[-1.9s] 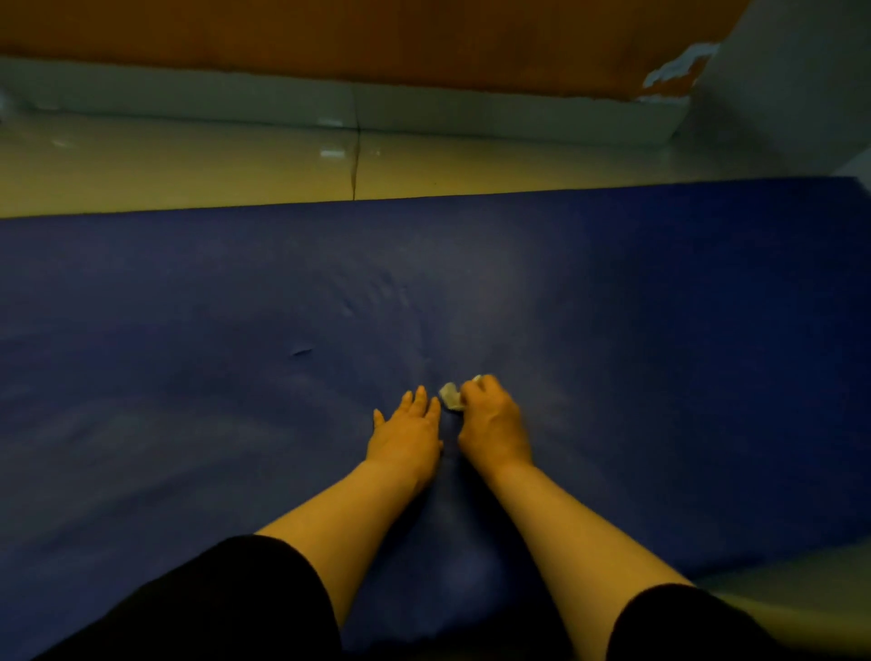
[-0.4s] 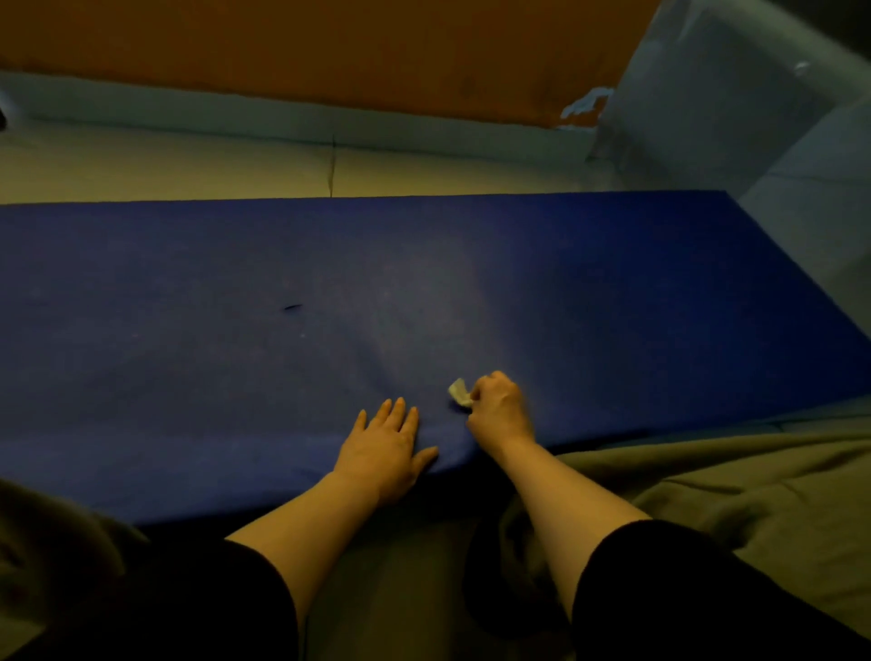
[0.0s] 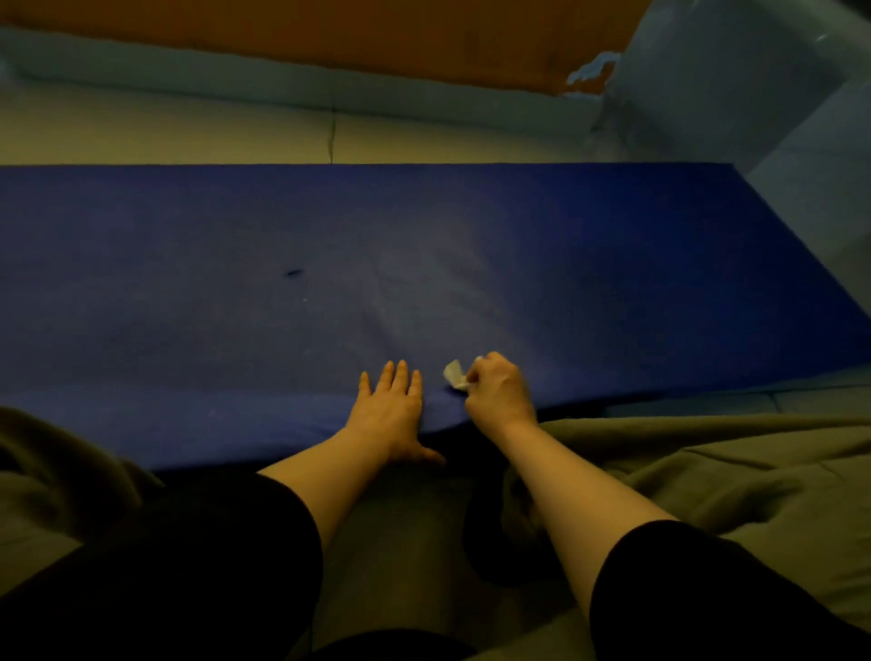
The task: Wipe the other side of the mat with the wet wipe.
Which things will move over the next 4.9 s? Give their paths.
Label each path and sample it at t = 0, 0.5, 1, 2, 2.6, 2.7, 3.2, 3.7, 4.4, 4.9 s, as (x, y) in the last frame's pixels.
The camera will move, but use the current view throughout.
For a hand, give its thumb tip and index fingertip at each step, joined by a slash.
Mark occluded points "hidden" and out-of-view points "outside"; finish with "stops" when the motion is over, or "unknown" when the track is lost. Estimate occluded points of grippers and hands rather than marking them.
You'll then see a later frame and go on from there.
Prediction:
crumpled white wet wipe: (459, 376) (437, 330) (367, 396) (446, 372) (389, 360) (369, 370) (380, 348) (399, 321) (361, 307) (365, 292)
left hand: (436, 448)/(414, 366) (402, 370)/(408, 337) (372, 443)/(355, 371) (389, 432)/(363, 380) (369, 419)/(352, 332) (368, 421)/(353, 334) (367, 424)/(364, 331) (370, 379)/(360, 308) (349, 331)/(363, 275) (354, 342)/(363, 277)
right hand: (477, 385)/(474, 381) (446, 324)/(452, 336) (383, 398)/(388, 402) (468, 379)/(466, 378) (394, 354)/(406, 369) (380, 372)/(385, 380) (394, 347)/(395, 354) (416, 325)/(414, 331) (367, 313)/(373, 323) (377, 297)/(376, 302)

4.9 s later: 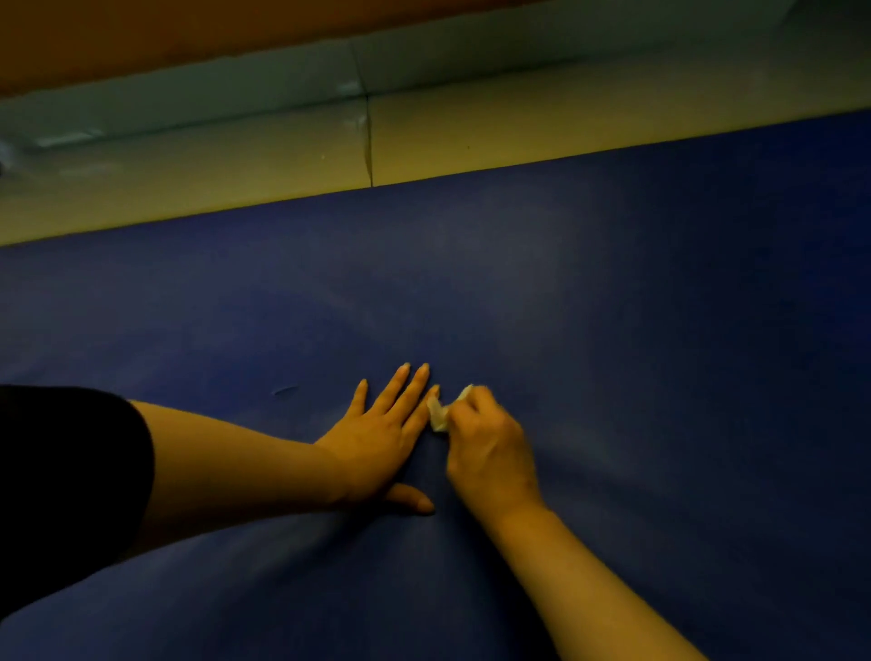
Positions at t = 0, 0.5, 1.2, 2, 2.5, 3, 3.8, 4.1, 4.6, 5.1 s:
crumpled white wet wipe: (441, 416) (469, 360) (432, 338) (460, 274) (426, 267) (411, 252) (399, 217) (469, 178) (424, 166) (445, 171)
left hand: (434, 508)/(434, 382) (432, 461)/(425, 333) (421, 423)/(424, 298) (409, 384)/(402, 270) (424, 382)/(414, 267) (419, 354)/(403, 245) (419, 321)/(392, 228) (412, 311)/(386, 219) (418, 297)/(386, 208) (433, 300)/(415, 205)
right hand: (460, 420)/(459, 432) (484, 355)/(486, 379) (438, 350)/(435, 346) (470, 282)/(466, 279) (434, 283)/(431, 271) (415, 271)/(404, 252) (405, 220)/(406, 210) (485, 189)/(484, 177) (429, 166)/(435, 166) (458, 183)/(455, 169)

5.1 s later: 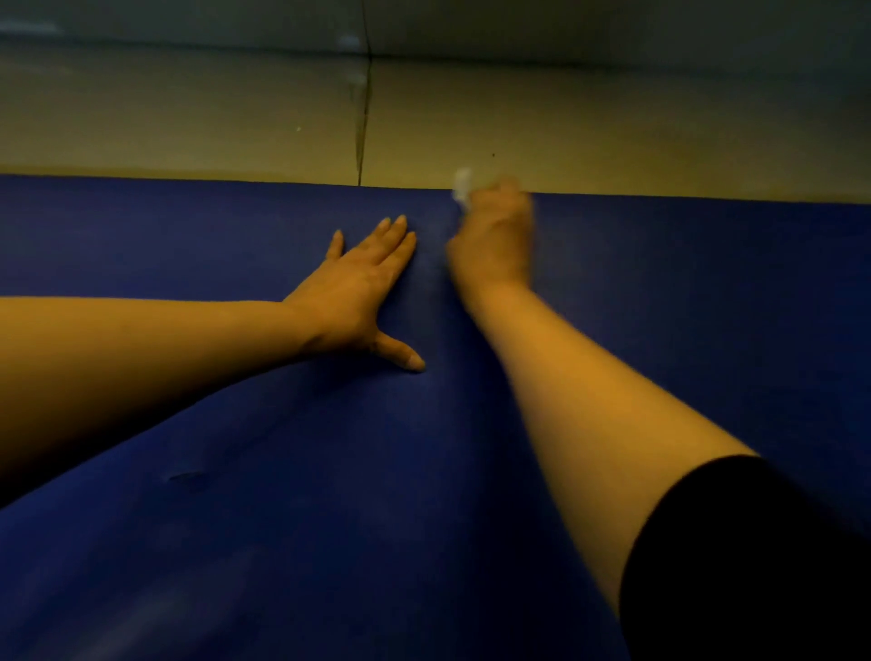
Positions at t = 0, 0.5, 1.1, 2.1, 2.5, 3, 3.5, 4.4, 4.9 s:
crumpled white wet wipe: (464, 188) (434, 228) (556, 273) (519, 348) (518, 383) (447, 472) (453, 575) outside outside
left hand: (423, 368)/(416, 227) (422, 366)/(410, 237) (427, 421)/(420, 288) (429, 417)/(419, 300) (428, 414)/(415, 301) (447, 544)/(431, 456) outside/(421, 546) outside outside
right hand: (480, 208)/(478, 187) (449, 267)/(440, 221) (579, 305)/(570, 284) (526, 404)/(528, 361) (529, 431)/(527, 391) (453, 525)/(449, 492) (471, 624)/(452, 559) outside outside

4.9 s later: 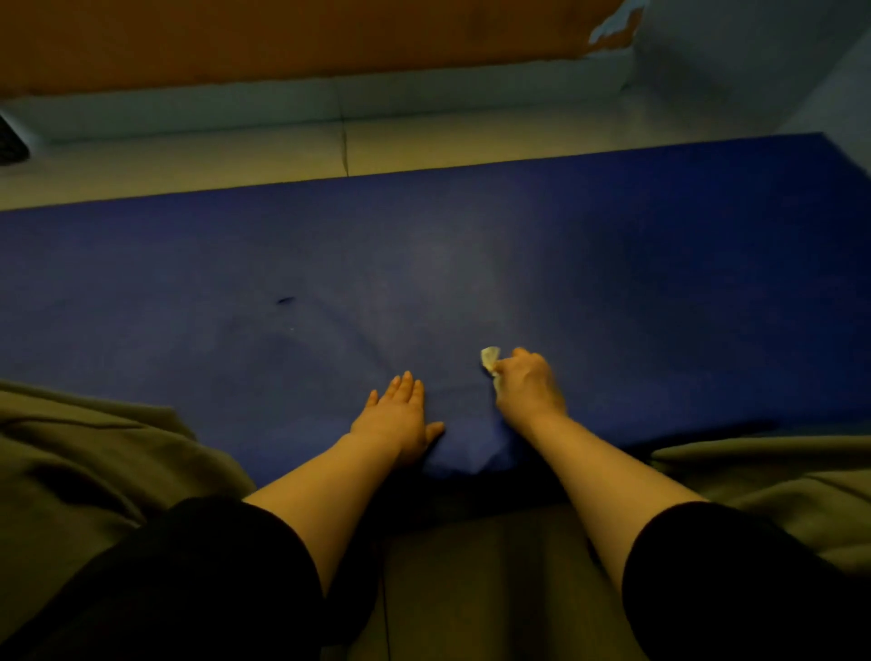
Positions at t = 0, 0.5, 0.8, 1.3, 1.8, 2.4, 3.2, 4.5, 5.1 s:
crumpled white wet wipe: (491, 361) (497, 386) (470, 407) (500, 417) (573, 414) (476, 405) (481, 374) (457, 325) (457, 303)
left hand: (441, 419)/(415, 373) (439, 446)/(414, 390) (432, 455)/(414, 399) (440, 449)/(440, 404) (489, 441)/(489, 396) (470, 431)/(463, 388) (461, 404)/(449, 368) (436, 354)/(422, 326) (436, 360)/(422, 330)
right hand: (504, 374)/(493, 358) (511, 400)/(497, 376) (485, 422)/(475, 409) (516, 429)/(510, 419) (587, 451)/(576, 432) (473, 430)/(472, 423) (486, 380)/(484, 379) (474, 334)/(470, 337) (479, 318)/(475, 317)

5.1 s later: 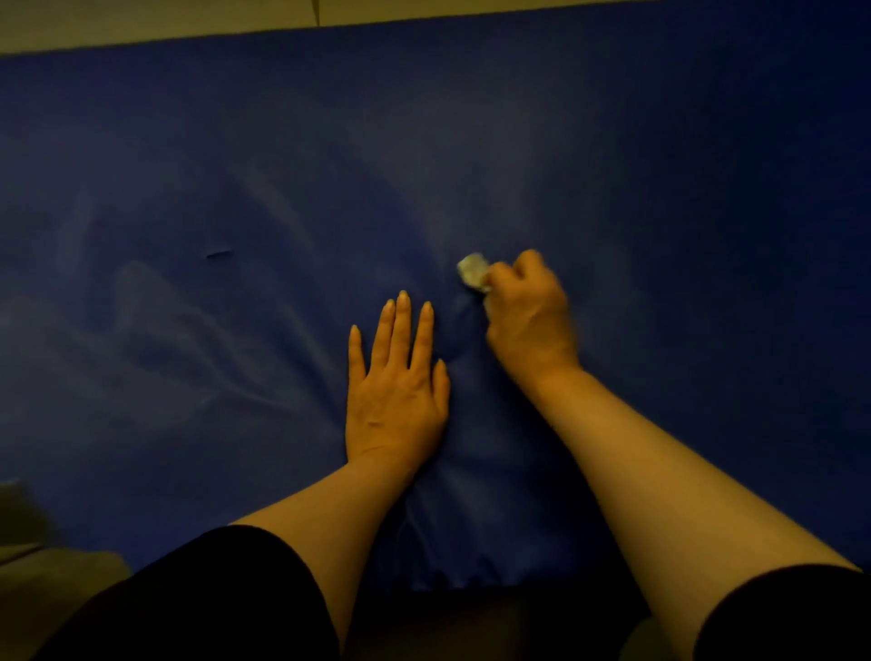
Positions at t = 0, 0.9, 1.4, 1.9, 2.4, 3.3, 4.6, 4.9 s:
crumpled white wet wipe: (475, 273) (498, 216) (515, 165) (462, 138) (410, 114) (411, 42) (462, 62) (477, 62)
left hand: (436, 363)/(419, 310) (432, 339)/(394, 279) (447, 239)/(401, 137) (441, 232)/(404, 130) (406, 149)/(382, 100) (387, 98)/(377, 65) (414, 96)/(392, 68) (415, 98)/(396, 76)
right hand: (508, 299)/(501, 299) (522, 232)/(520, 235) (523, 168)/(527, 156) (471, 141)/(471, 145) (420, 131)/(424, 133) (416, 39)/(413, 30) (480, 82)/(466, 55) (486, 86)/(485, 68)

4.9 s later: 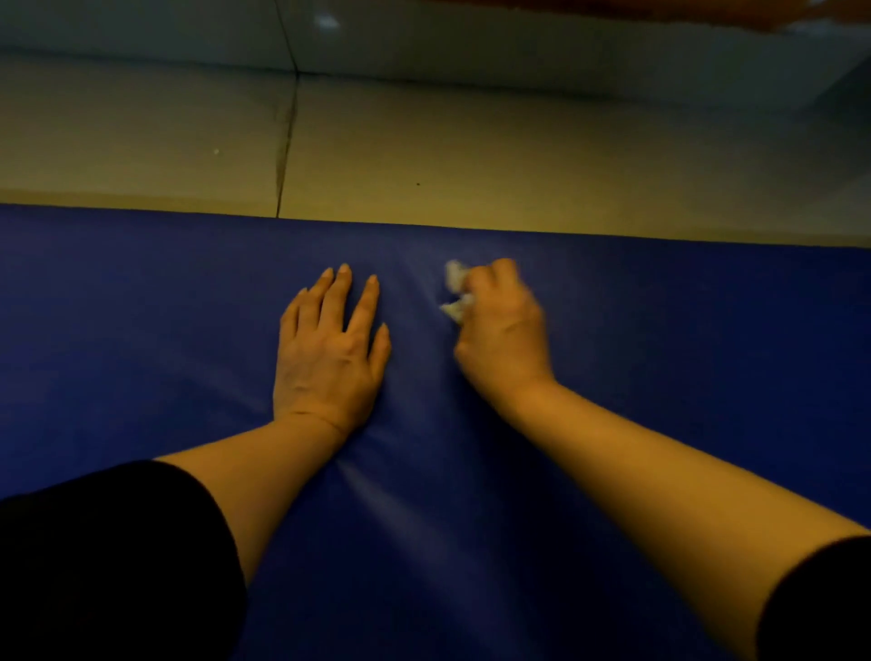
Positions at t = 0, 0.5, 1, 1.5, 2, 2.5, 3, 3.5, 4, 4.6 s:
crumpled white wet wipe: (456, 290) (437, 359) (424, 440) (434, 497) (478, 525) (536, 531) (550, 597) outside outside outside
left hand: (378, 323)/(361, 282) (388, 334)/(370, 277) (427, 470)/(404, 401) (402, 514)/(400, 448) (397, 510)/(396, 444) (393, 518)/(399, 447) (401, 583)/(406, 511) outside outside outside
right hand: (464, 316)/(464, 299) (443, 374)/(448, 365) (439, 465)/(436, 449) (449, 514)/(448, 506) (491, 547)/(492, 540) (536, 526)/(550, 543) (561, 604)/(571, 623) outside outside outside

